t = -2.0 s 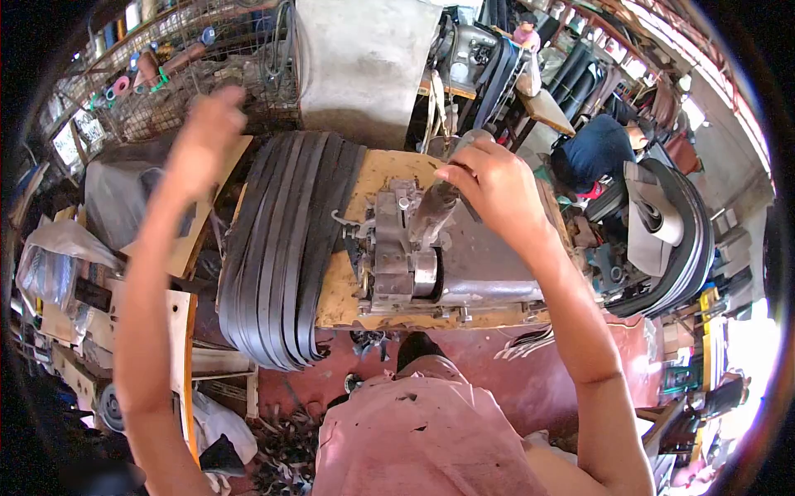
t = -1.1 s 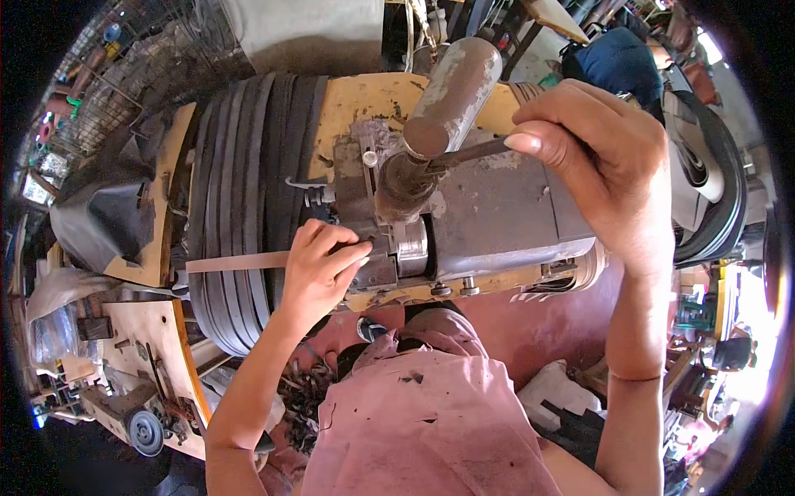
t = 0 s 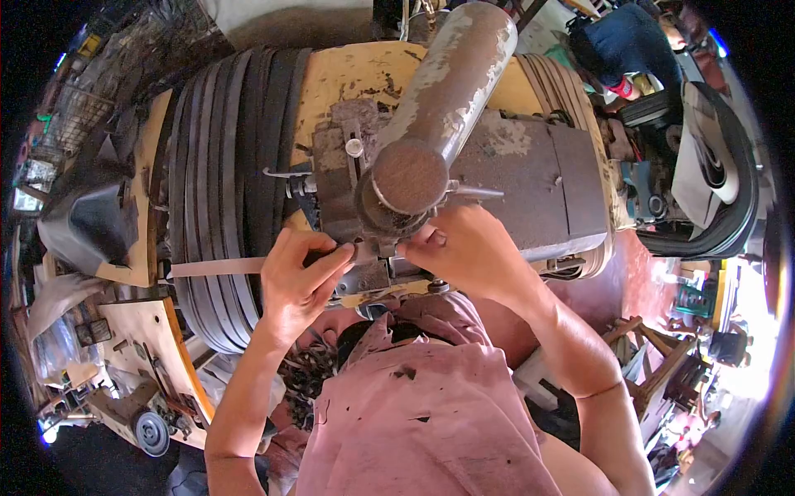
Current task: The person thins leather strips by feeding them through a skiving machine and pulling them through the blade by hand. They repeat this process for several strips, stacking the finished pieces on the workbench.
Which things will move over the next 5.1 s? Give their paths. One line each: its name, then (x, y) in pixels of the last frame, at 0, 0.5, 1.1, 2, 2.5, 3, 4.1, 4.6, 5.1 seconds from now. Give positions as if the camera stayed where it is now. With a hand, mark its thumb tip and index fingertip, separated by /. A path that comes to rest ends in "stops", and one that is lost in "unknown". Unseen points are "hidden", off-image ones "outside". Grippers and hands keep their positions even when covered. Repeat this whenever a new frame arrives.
leather strip: (248, 265) (247, 264) (334, 247) (312, 262) (345, 255) (371, 248) (413, 247) (507, 250) (676, 290)
left hand: (346, 264)/(349, 250) (349, 260)/(345, 248) (389, 283)/(439, 286) (586, 328)/(573, 326) (435, 329)/(434, 323) (469, 243)/(501, 247) (474, 316)/(468, 315) (390, 285)/(381, 280) (401, 291)/(393, 283)
right hand: (411, 247)/(426, 246) (455, 255)/(468, 263) (512, 423)/(526, 406) (425, 250)/(434, 274) (548, 268)/(557, 286) (636, 303)/(636, 311) (473, 254)/(493, 265) (614, 281)/(627, 290) (710, 321)/(713, 323)

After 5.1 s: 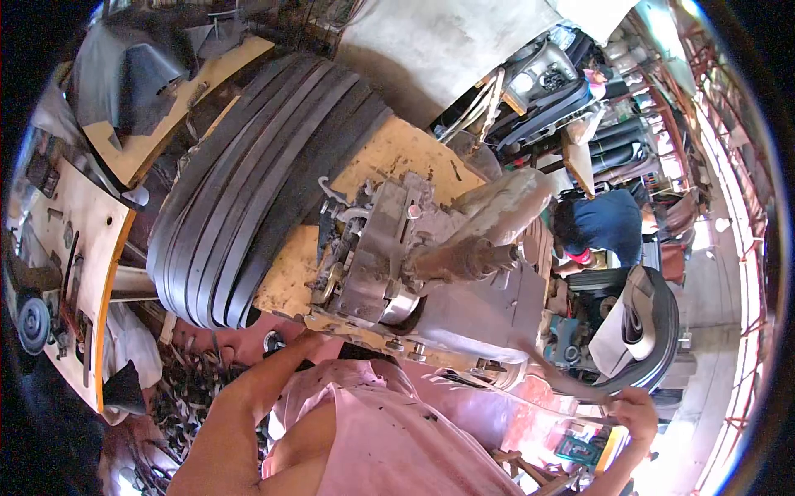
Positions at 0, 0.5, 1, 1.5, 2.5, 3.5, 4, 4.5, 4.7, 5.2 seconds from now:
leather strip: (584, 391) (459, 446) (463, 437) (522, 447) (550, 438) (547, 318) (529, 338) (546, 370) (508, 370) hidden
left hand: (333, 343)/(327, 333) (325, 373)/(324, 361) (423, 472)/(430, 466) (476, 491)/(481, 489) (597, 424)/(604, 410) (571, 207)/(560, 192) (579, 342)/(578, 328) (412, 429)/(404, 416) (398, 424)/(390, 411) (239, 258)/(226, 250)
right hand: (610, 410)/(612, 414) (501, 440)/(494, 432) (476, 445)/(458, 445) (511, 465)/(506, 459) (501, 460)/(502, 454) (515, 409)/(517, 406) (502, 415)/(505, 414) (522, 429)/(526, 427) (476, 432)/(475, 427) (426, 410)/(422, 407)

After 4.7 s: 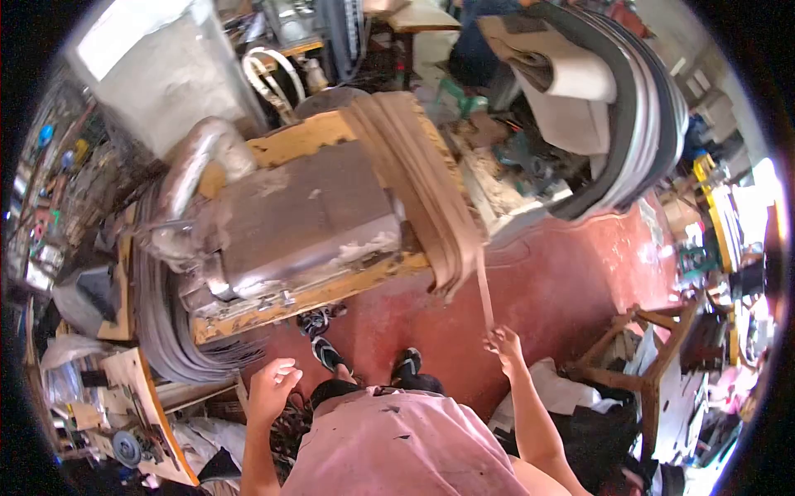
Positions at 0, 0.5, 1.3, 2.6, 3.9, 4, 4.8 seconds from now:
leather strip: hidden hidden hidden (81, 286) (137, 305) stops
metal lever of the skiving machine: (165, 226) (165, 226) (165, 226) (165, 226) (132, 220) (145, 218) (172, 223)
left hand: (298, 373)/(293, 365) (157, 322)/(152, 324) (171, 310)/(162, 307) (64, 263)/(75, 249) (184, 293)/(180, 278) (185, 293)/(180, 277) (176, 295)/(170, 279)
right hand: (493, 333)/(492, 328) (351, 348)/(356, 346) (155, 310)/(170, 315) (84, 293)/(91, 301) (143, 203)/(152, 192) (155, 209)/(172, 203) (183, 226)/(202, 227)

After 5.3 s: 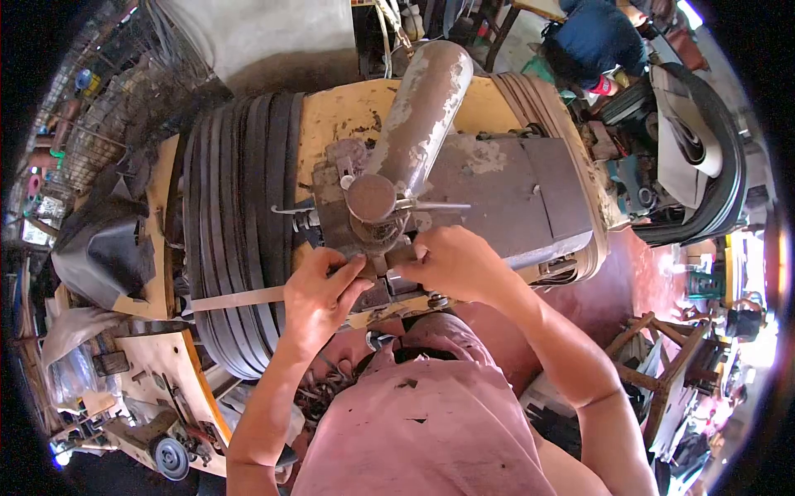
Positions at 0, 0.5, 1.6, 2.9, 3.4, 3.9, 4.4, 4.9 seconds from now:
leather strip: (255, 296) (313, 281) (318, 283) (430, 256) (478, 262) (479, 266) (555, 297) (547, 332)
left hand: (365, 286)/(360, 263) (391, 312)/(383, 296) (581, 306)/(574, 314) (480, 271)/(491, 305) (580, 283)/(585, 300) (543, 326)/(525, 340) (461, 272)/(492, 269) (499, 386)/(512, 372)
right hand: (411, 263)/(432, 259) (485, 253)/(506, 270) (413, 258)/(431, 280) (666, 282)/(663, 299) (480, 249)/(485, 255) (514, 275)/(529, 285) (628, 316)/(631, 317) (613, 317)/(616, 308)

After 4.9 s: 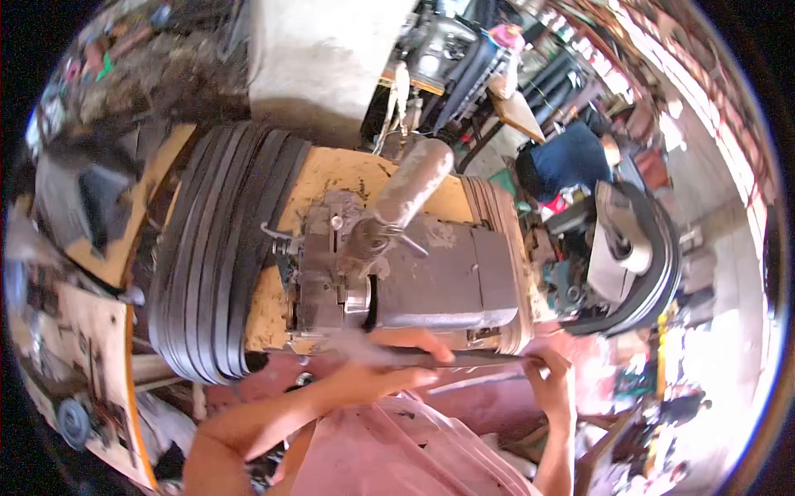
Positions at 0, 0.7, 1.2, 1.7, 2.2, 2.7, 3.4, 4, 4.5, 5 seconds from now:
leather strip: (472, 358) (248, 347) (330, 329) (134, 275) hidden hidden hidden (182, 309) (208, 300) (305, 287)
metal lever of the skiving machine: (410, 243) (410, 243) (410, 243) (410, 243) (410, 243) (410, 243) (384, 249) (390, 222) (424, 226) (409, 246)
left hand: (436, 375)/(446, 367) (24, 293)/(34, 306) (120, 275)/(115, 288) (84, 297)/(162, 80) unknown
right hand: (529, 364)/(532, 356) (494, 342)/(491, 335) (578, 361)/(582, 354) (264, 152)/(320, 253) outside outside (393, 248)/(382, 216) (383, 227)/(396, 209) (455, 229)/(469, 219) (387, 272)/(393, 281)

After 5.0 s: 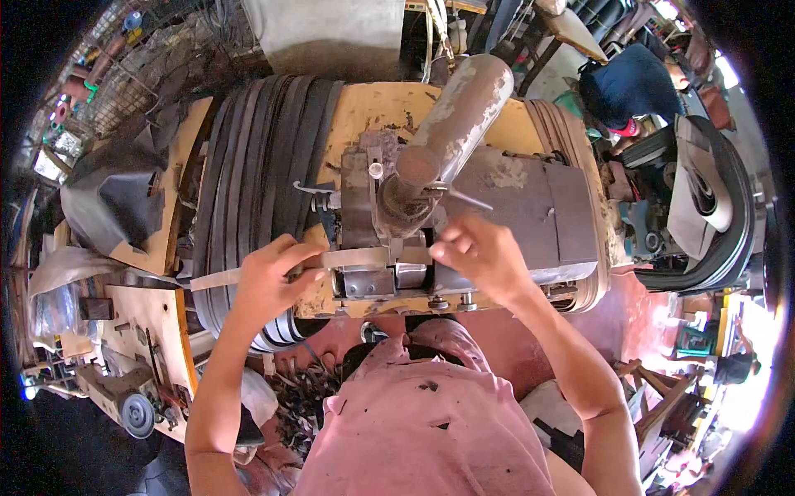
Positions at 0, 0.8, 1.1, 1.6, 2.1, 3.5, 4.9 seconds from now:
leather strip: (342, 258) (384, 253) (416, 255) (426, 253) (437, 253) (698, 199) hidden
left hand: (319, 274)/(319, 250) (332, 271)/(334, 245) (327, 269)/(327, 243) (333, 269)/(333, 247) (555, 288)/(554, 255) unknown
right hand: (441, 231)/(451, 238) (574, 263)/(583, 288) (646, 267)/(645, 288) (701, 258)/(697, 278) (712, 286)/(709, 296) (670, 313)/(662, 316) (748, 287)/(737, 287)

